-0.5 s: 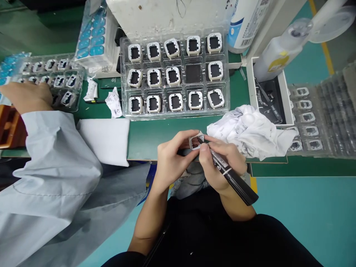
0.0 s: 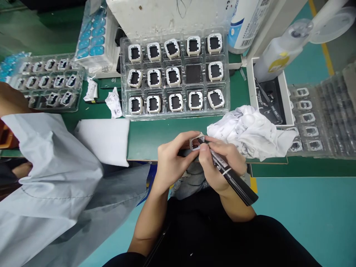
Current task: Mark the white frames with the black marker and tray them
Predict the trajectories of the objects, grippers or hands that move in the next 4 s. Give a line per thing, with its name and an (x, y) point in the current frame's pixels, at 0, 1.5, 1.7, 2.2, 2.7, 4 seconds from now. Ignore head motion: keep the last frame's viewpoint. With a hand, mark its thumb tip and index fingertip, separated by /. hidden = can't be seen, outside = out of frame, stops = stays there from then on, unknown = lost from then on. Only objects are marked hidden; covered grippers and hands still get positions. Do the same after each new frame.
black marker: (231, 175) (230, 176) (234, 175) (241, 174) (239, 181) (257, 185)
white plastic frame: (197, 142) (197, 143) (197, 143) (197, 143) (196, 142) (193, 126)
left hand: (200, 147)/(199, 135) (201, 146)/(200, 136) (201, 146)/(201, 136) (206, 151)/(199, 134) (207, 153)/(200, 133) (204, 137)/(196, 109)
right hand: (202, 145)/(204, 148) (202, 145)/(204, 150) (203, 144)/(205, 149) (206, 145)/(211, 151) (205, 153)/(210, 159) (232, 160)/(241, 162)

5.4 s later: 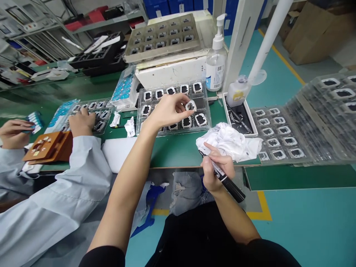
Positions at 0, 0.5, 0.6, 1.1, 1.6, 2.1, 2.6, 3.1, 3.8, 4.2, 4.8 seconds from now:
black marker: (222, 177) (224, 175) (224, 175) (213, 168) (211, 168) (211, 168) (209, 169) (203, 176) (207, 169) (208, 169) (211, 170)
white plastic frame: (191, 107) (180, 131) (183, 142) (189, 150) stops
left hand: (195, 112)/(189, 104) (190, 139)/(181, 123) (192, 149)/(183, 133) (194, 155)/(191, 144) (192, 155)/(191, 145) (192, 154)/(192, 145) (192, 154)/(192, 146) (191, 153)/(192, 146) (192, 154)/(192, 146) (192, 154)/(192, 146) (196, 158)/(193, 144)
right hand: (205, 158)/(208, 161) (205, 159)/(210, 159) (203, 158)/(209, 159) (191, 151)/(196, 154) (190, 151)/(192, 152) (190, 151)/(192, 151) (191, 151)/(190, 150) (188, 152)/(188, 155) (191, 150)/(190, 151) stops

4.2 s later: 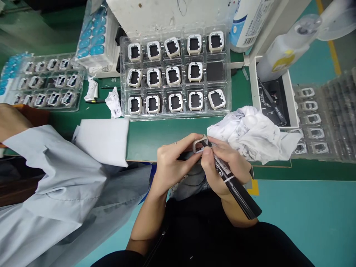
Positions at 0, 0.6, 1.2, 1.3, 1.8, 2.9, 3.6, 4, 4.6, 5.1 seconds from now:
black marker: (233, 182) (236, 182) (237, 179) (237, 179) (243, 177) (239, 185) (235, 183) (235, 183) (241, 181) (247, 185)
left hand: (203, 148)/(203, 138) (208, 154)/(206, 136) (206, 151)/(207, 138) (206, 151)/(207, 138) (205, 151)/(206, 138) (209, 154)/(204, 131) (205, 150)/(207, 134) (206, 150)/(207, 135) (212, 156)/(205, 131) (214, 161)/(201, 136)
right hand: (205, 148)/(206, 153) (206, 148)/(208, 152) (208, 146)/(209, 152) (208, 146)/(209, 152) (207, 145)/(211, 151) (208, 151)/(210, 156) (206, 149)/(207, 154) (207, 149)/(208, 153) (208, 148)/(212, 154) (210, 151)/(215, 155)

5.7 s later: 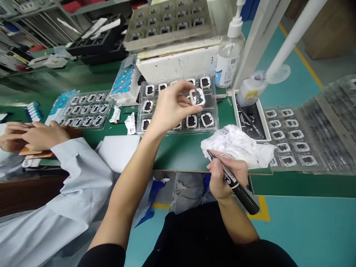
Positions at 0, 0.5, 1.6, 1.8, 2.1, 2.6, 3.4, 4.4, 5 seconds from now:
black marker: (234, 183) (232, 183) (231, 184) (229, 183) (227, 180) (222, 180) (220, 183) stops
white plastic frame: (197, 97) (205, 101) stops
white plastic frame: (150, 90) hidden (178, 142) (192, 152) (196, 154) stops
left hand: (201, 111)/(197, 93) (166, 89)/(162, 84) (190, 144)/(180, 134) (204, 162)/(195, 143) (204, 161)/(200, 148) (202, 160)/(200, 149) stops
right hand: (210, 160)/(218, 162) (208, 161)/(216, 163) (207, 162)/(217, 163) (205, 161)/(214, 161) (200, 158)/(206, 159) (199, 157)/(201, 157) (199, 156)/(199, 158) stops

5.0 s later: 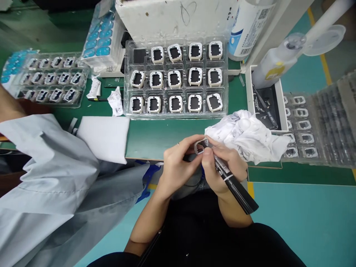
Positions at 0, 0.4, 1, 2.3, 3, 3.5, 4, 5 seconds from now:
black marker: (231, 181) (229, 180) (232, 179) (238, 181) (238, 179) (240, 180) (240, 183) (245, 180)
white plastic frame: (201, 146) (202, 147) (201, 146) (201, 148) (202, 149) (202, 149) (200, 148) (173, 121)
left hand: (204, 149)/(205, 138) (203, 149)/(205, 138) (203, 150)/(205, 138) (206, 153)/(204, 139) (204, 152)/(205, 141) (205, 152)/(205, 140) (207, 154)/(203, 138) (183, 126)/(170, 107)
right hand: (205, 148)/(206, 149) (205, 149)/(205, 148) (206, 147)/(207, 147) (206, 150)/(208, 153) (206, 148)/(208, 152) (208, 149)/(210, 154) (207, 153)/(209, 156) (218, 151)/(226, 150)

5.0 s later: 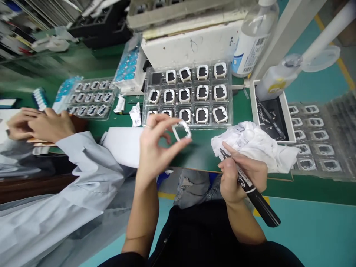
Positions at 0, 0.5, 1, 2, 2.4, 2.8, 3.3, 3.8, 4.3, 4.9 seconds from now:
black marker: (249, 188) (245, 184) (243, 184) (244, 187) (243, 186) (243, 184) (242, 183) (237, 185) stops
white plastic frame: (181, 131) (156, 76) (156, 77) (157, 82) stops
white plastic frame: (171, 76) (171, 76) (170, 74) (205, 153) stops
left hand: (190, 135)/(180, 119) (167, 80)/(159, 71) (174, 81)/(164, 71) (214, 161)/(209, 144) (211, 158)/(210, 145) stops
right hand: (222, 159)/(230, 159) (219, 156)/(225, 155) (219, 156)/(223, 155) (212, 161)/(221, 161) (210, 159)/(216, 159) (211, 157)/(216, 157) (214, 155)/(215, 159) (211, 155)/(213, 156) stops

